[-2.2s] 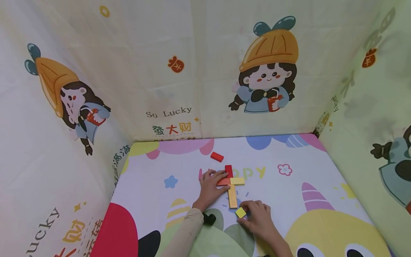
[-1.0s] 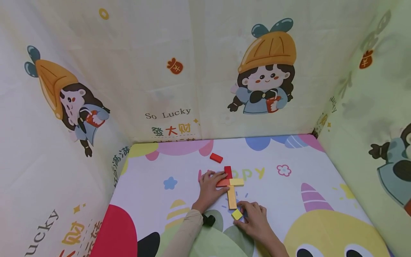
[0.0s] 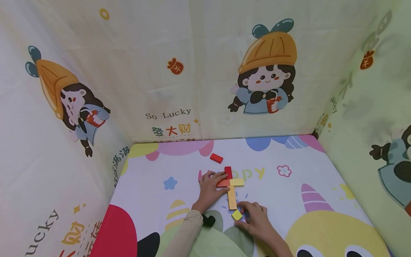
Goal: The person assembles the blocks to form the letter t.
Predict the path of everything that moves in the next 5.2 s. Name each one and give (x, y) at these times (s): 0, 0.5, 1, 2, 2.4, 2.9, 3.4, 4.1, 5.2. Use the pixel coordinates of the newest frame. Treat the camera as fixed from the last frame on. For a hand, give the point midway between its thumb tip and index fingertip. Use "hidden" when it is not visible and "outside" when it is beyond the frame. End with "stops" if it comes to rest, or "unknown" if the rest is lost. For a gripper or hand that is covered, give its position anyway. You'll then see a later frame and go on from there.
red rectangular block: (216, 158) (216, 158) (216, 158) (216, 158) (216, 158) (216, 158) (218, 157) (225, 160) (242, 179)
right hand: (236, 217) (239, 211) (237, 186) (221, 160) (217, 161) (217, 160) (219, 160) (227, 162) (244, 181)

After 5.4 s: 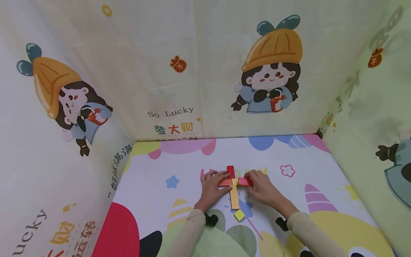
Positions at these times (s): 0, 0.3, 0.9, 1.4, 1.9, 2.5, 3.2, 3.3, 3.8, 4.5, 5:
red rectangular block: (245, 182) (247, 186) (249, 198) (251, 207) (251, 211) stops
right hand: (247, 185) (248, 189) (251, 201) (254, 210) (254, 213) stops

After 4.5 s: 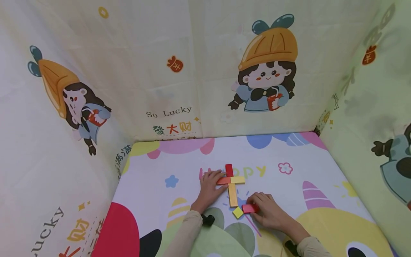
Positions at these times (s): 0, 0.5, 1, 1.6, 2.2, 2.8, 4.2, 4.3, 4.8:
left hand: (227, 181) (221, 191) (219, 187) (219, 186) (219, 184) stops
right hand: (250, 211) (250, 211) (249, 210) (245, 187) (241, 182) (241, 182) (230, 169) stops

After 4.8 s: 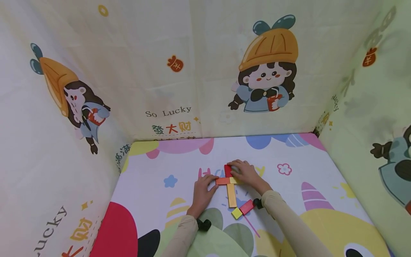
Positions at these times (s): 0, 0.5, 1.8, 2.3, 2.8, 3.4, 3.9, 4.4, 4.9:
left hand: (219, 183) (218, 183) (234, 219) stops
right hand: (229, 170) (230, 169) (249, 204) (249, 209) (249, 210) stops

